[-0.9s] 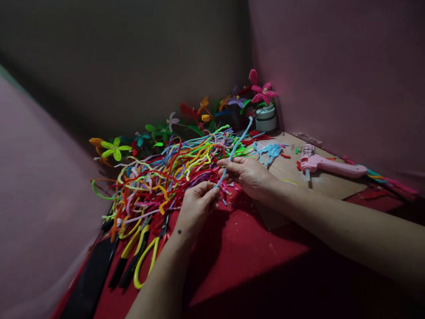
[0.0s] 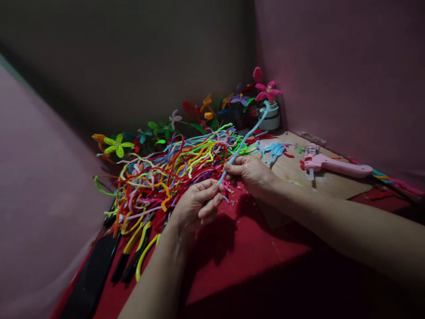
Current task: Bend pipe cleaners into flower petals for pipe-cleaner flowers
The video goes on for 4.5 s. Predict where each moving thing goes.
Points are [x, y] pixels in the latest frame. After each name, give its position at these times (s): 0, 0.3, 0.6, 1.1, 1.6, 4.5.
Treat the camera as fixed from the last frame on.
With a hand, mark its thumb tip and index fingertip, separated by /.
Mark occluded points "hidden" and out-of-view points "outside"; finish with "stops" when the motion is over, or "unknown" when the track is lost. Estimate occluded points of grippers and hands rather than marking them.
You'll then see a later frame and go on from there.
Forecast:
light blue pipe cleaner: [244, 142] [239, 143] [248, 143] [248, 134] [253, 133] [175, 183]
left hand: [220, 187]/[222, 189] [221, 183]/[218, 186] [219, 187]/[219, 189] [216, 188]/[221, 194] [220, 184]/[214, 172] [190, 170]/[197, 170]
right hand: [220, 166]/[227, 171] [221, 165]/[226, 174] [219, 169]/[226, 175] [219, 163]/[226, 169] [224, 160]/[229, 166] [243, 141]/[245, 143]

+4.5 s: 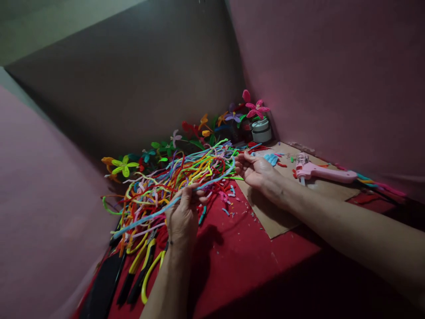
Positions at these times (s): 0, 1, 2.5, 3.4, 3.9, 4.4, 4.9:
light blue pipe cleaner: [178, 199] [202, 192] [204, 193] [194, 188] [197, 186] [193, 190] [194, 190]
left hand: [191, 187]/[198, 186] [213, 193]/[213, 193] [213, 192]/[214, 189] [208, 191]/[211, 188] [213, 193]/[213, 196] [210, 193]/[207, 204] [209, 192]/[206, 194]
right hand: [238, 156]/[240, 158] [217, 193]/[212, 188] [213, 195]/[221, 201] [215, 197]/[219, 196] [214, 200]/[220, 204] [214, 202]/[217, 210] [217, 206]/[213, 212]

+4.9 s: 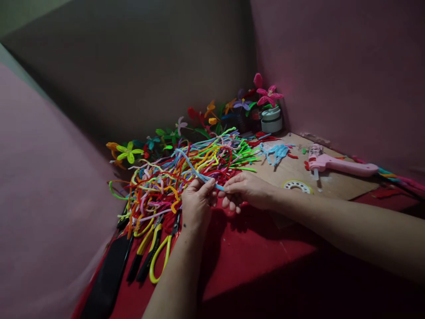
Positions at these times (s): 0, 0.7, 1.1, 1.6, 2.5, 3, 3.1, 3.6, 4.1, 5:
light blue pipe cleaner: [202, 176] [206, 176] [209, 178] [211, 179] [220, 184] [218, 190] [218, 189] [217, 192] [215, 176] [225, 176]
left hand: [217, 179]/[213, 181] [216, 179]/[215, 184] [218, 178]/[215, 182] [220, 179]/[219, 184] [225, 190]/[230, 193] [226, 190]/[221, 195] [225, 188]/[222, 193] [222, 189]/[225, 185] [219, 184]/[216, 192] [220, 183]/[224, 183]
right hand: [225, 193]/[221, 198] [222, 191]/[221, 196] [224, 189]/[224, 193] [224, 190]/[224, 195] [230, 192]/[233, 194] [228, 189]/[227, 195] [228, 188]/[227, 193] [224, 185]/[226, 191] [221, 188]/[223, 194] [224, 183]/[224, 191]

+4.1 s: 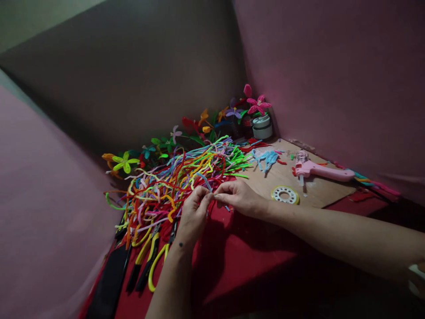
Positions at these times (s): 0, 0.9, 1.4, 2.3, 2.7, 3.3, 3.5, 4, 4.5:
light blue pipe cleaner: [209, 187] [218, 187] [214, 192] [208, 191] [211, 193] [216, 198] [216, 199] [223, 206] [226, 210]
left hand: [213, 194]/[211, 202] [214, 194]/[218, 193] [208, 194]/[209, 198] [199, 192]/[201, 198] [204, 193]/[206, 197] [213, 196]/[214, 199] stops
right hand: [215, 198]/[217, 203] [217, 194]/[218, 200] [219, 184]/[214, 180] [218, 190]/[219, 200] [218, 197]/[219, 205] [218, 204]/[224, 208] [218, 204]/[223, 208] [218, 204]/[222, 212] [216, 207]/[224, 213]

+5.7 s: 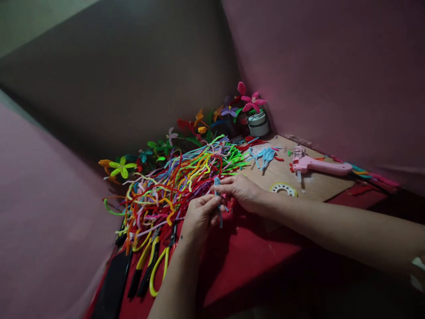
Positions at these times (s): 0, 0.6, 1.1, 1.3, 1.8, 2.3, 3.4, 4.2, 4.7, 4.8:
light blue pipe cleaner: [218, 193] [217, 193] [219, 193] [221, 190] [223, 186] [219, 189] [218, 190] [218, 188] [218, 191] [218, 188]
left hand: [222, 197]/[225, 202] [221, 196]/[224, 205] [221, 196]/[225, 202] [219, 194]/[224, 200] [221, 200]/[226, 201] [215, 199]/[218, 197] [217, 200]/[219, 202] [218, 196]/[214, 192] [224, 199]/[220, 199] [225, 199]/[220, 195]
right hand: [212, 188]/[215, 194] [214, 189]/[217, 192] [214, 189]/[219, 192] [217, 183]/[224, 186] [222, 180]/[225, 180] [217, 189]/[221, 192] [217, 194]/[227, 198] [213, 188]/[218, 193] [213, 194]/[223, 197] [215, 190]/[223, 193]

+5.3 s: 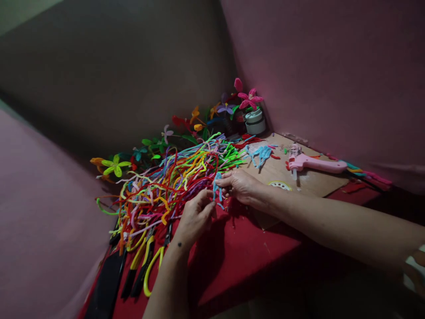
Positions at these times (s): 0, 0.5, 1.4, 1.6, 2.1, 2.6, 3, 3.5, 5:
light blue pipe cleaner: [217, 187] [216, 185] [210, 185] [208, 186] [205, 185] [205, 187] [206, 189] [208, 188] [207, 185]
left hand: [218, 202]/[219, 199] [216, 192]/[218, 197] [210, 192]/[210, 195] [208, 192]/[207, 195] [211, 193]/[207, 195] [212, 195]/[207, 195] [212, 197]/[207, 196] [212, 197]/[209, 195] [212, 195]/[208, 187]
right hand: [215, 183]/[220, 184] [213, 186]/[217, 188] [211, 197]/[213, 198] [210, 200]/[215, 201] [209, 188]/[211, 188] [211, 190]/[212, 193] [212, 192]/[212, 197] [214, 192]/[215, 199] [213, 187]/[216, 196]

